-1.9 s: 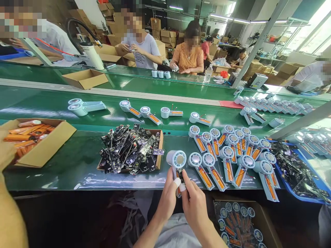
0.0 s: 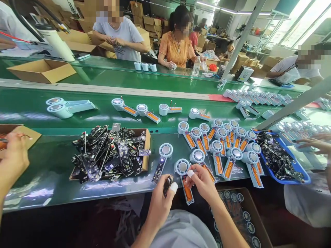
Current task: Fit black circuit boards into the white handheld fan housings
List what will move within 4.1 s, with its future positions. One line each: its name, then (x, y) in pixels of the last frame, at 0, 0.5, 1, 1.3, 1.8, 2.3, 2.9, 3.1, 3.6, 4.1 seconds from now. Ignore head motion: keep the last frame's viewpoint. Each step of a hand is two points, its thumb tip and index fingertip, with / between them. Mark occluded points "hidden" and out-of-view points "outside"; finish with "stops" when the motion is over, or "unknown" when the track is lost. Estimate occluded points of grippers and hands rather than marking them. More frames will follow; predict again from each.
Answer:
black circuit board: (168, 185) (168, 184) (164, 186) (165, 186) (172, 183) (173, 182) (170, 178) (168, 178) (172, 177) (172, 180)
left hand: (174, 183)/(175, 181) (178, 177)/(181, 180) (172, 182)/(174, 177) (169, 185)/(170, 179) (172, 183)/(173, 194) (167, 189)/(174, 190) (168, 183)/(174, 181) (166, 184)/(169, 173) (171, 183)/(175, 182) (172, 186)/(167, 176)
right hand: (187, 170)/(187, 174) (191, 174)/(190, 175) (184, 182)/(174, 179) (184, 181)/(175, 182) (180, 181)/(174, 183) (180, 180)/(175, 184) (183, 180)/(179, 177) (187, 176)/(186, 168) (180, 181)/(173, 177) (177, 182)/(174, 181)

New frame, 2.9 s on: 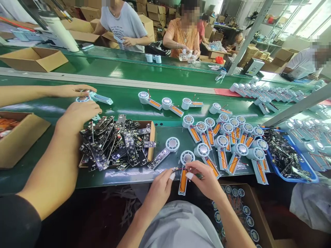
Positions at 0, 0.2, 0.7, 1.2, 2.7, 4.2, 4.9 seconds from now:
black circuit board: (175, 170) (173, 170) (177, 170) (176, 173) (176, 177) (174, 176) (174, 173)
left hand: (172, 175)/(178, 174) (171, 176)/(174, 165) (176, 175)/(180, 175) (176, 178)/(172, 168) (175, 178)/(180, 171) (170, 183)/(183, 174) (171, 179)/(175, 169)
right hand: (187, 173)/(184, 169) (192, 169)/(191, 162) (185, 173)/(178, 170) (181, 175)/(178, 173) (185, 170)/(180, 172) (183, 173)/(180, 171) (183, 175)/(180, 177)

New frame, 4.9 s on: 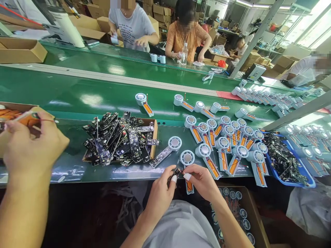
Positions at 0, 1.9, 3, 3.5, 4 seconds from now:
black circuit board: (176, 172) (182, 174) hidden (206, 193) (192, 173)
left hand: (173, 178)/(177, 168) (174, 176)/(178, 173) (178, 176)/(187, 171) (192, 176)/(193, 173) (184, 166)/(182, 161)
right hand: (185, 174)/(182, 176) (185, 175)/(182, 173) (187, 172)/(184, 169) (195, 182)/(196, 178) (196, 175)/(193, 177)

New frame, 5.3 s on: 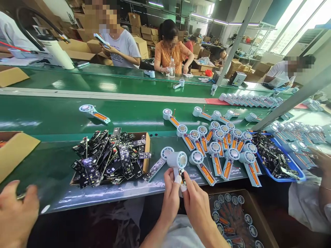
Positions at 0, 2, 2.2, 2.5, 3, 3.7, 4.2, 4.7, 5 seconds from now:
white handheld fan housing: (178, 167) (179, 106) stops
black circuit board: (182, 180) (181, 111) stops
white handheld fan housing: (171, 117) (171, 117) (186, 116) (185, 114) (173, 149) (171, 161) (171, 161) (171, 161) (172, 166)
white handheld fan housing: (201, 113) (201, 113) (207, 105) (216, 93) (187, 159) (186, 164) (185, 157) stops
black circuit board: hidden hidden hidden hidden hidden hidden hidden (151, 151) (163, 180)
left hand: (178, 176)/(175, 169) (181, 124)/(183, 125) (190, 112)/(185, 110) (192, 110)/(188, 107) (175, 156)/(177, 138) (139, 140)/(144, 140) (133, 141)/(137, 145) (148, 151)/(152, 153) (163, 181)/(168, 180)
right hand: (186, 187)/(182, 172) (183, 110)/(185, 107) unknown

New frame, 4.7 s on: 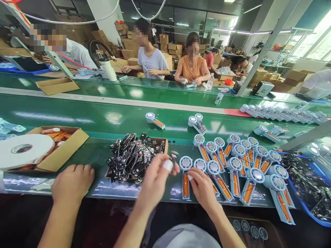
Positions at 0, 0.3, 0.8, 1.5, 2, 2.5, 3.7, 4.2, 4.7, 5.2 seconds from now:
white handheld fan housing: (186, 172) (187, 178) (185, 182) (185, 179) (184, 185) stops
black circuit board: (171, 161) (177, 190) (176, 190) (174, 189) (178, 189) (178, 189) (173, 188) (176, 186) (172, 191) (176, 189)
left hand: (169, 161)/(171, 163) (178, 192)/(181, 191) (180, 188)/(182, 186) (179, 187)/(181, 187) (177, 192)/(180, 200) (175, 194)/(179, 201) (169, 195)/(173, 186) (176, 192)/(178, 193) (173, 195)/(174, 187) (173, 197)/(178, 188)
right hand: (192, 177)/(184, 176) (192, 186)/(183, 182) (189, 187)/(183, 179) (188, 186)/(182, 187) (186, 188)/(181, 192) (185, 189)/(182, 196) (184, 186)/(178, 187) (181, 191)/(174, 192) (182, 188)/(176, 189) (183, 187)/(177, 187)

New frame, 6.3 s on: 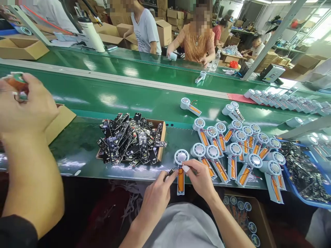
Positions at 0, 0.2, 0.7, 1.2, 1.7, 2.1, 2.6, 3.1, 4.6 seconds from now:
black circuit board: (169, 174) (173, 172) (175, 172) (175, 173) (194, 184) (197, 181) (197, 171) (187, 189) (182, 173)
left hand: (163, 183)/(178, 170) (166, 181)/(173, 168) (169, 182)/(176, 172) (170, 176)/(179, 172) (180, 175)/(181, 172) (183, 172)/(184, 166) (181, 170)/(180, 166) (181, 175)/(181, 171) (181, 167)/(180, 161)
right hand: (185, 167)/(180, 166) (181, 169)/(176, 167) (182, 173)/(175, 174) (180, 170)/(174, 172) (188, 173)/(187, 172) (193, 171)/(193, 169) (192, 169)/(192, 165) (181, 192)/(183, 202) (189, 185)/(183, 162)

